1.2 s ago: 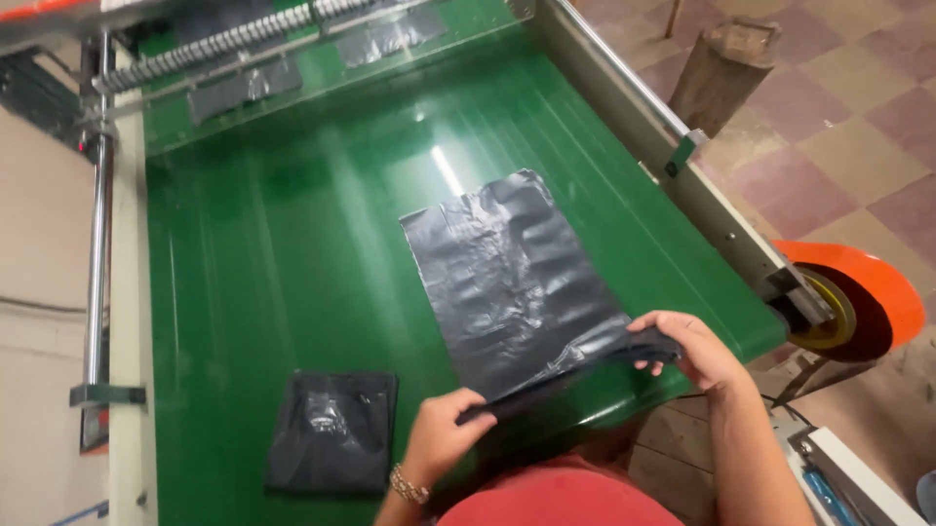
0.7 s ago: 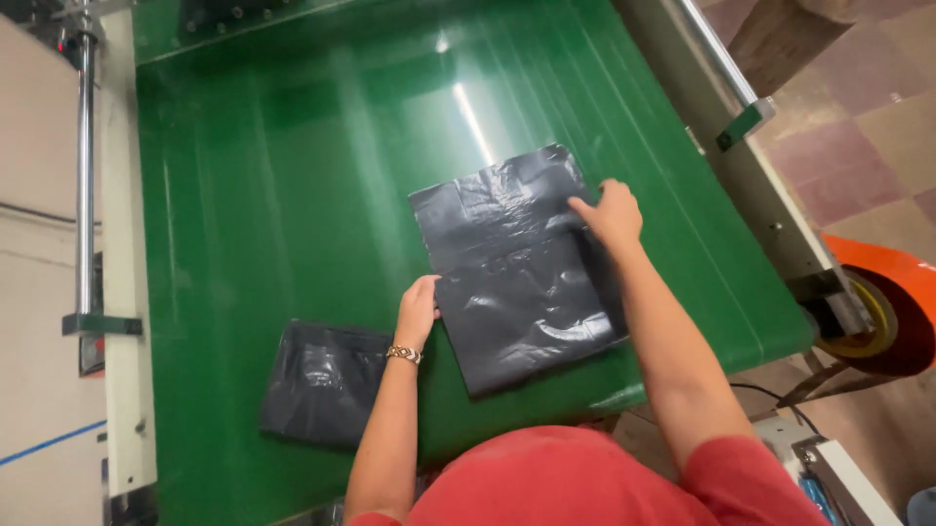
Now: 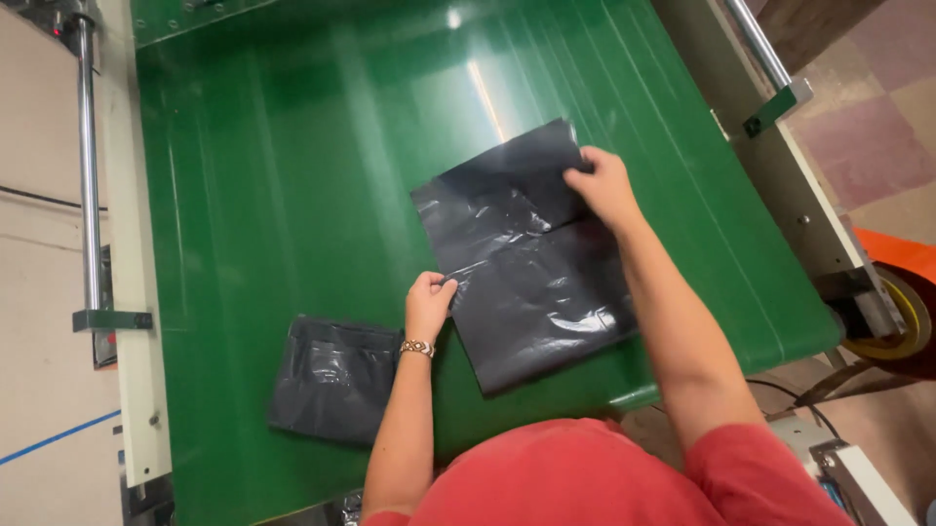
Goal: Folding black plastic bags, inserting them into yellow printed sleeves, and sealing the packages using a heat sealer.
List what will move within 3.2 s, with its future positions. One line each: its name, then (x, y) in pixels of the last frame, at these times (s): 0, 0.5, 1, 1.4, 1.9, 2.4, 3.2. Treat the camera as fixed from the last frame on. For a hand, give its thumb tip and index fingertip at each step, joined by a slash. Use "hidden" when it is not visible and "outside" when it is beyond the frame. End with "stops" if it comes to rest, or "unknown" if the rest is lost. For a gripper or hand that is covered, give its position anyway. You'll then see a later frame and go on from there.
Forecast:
black plastic bag: (526, 256) (556, 317) (570, 314) (561, 323) (580, 361) (606, 320) (507, 328)
left hand: (454, 284)/(448, 283) (453, 298)/(452, 299) (538, 321)/(522, 279) (537, 405)/(501, 340) (571, 383)/(561, 385) (553, 297)/(536, 299) (401, 493)/(409, 486)
right hand: (567, 178)/(566, 169) (641, 292)/(651, 291) (508, 291)/(511, 264) (578, 290)/(598, 249) (583, 430)/(559, 416) (651, 341)/(648, 347) (518, 327)/(534, 320)

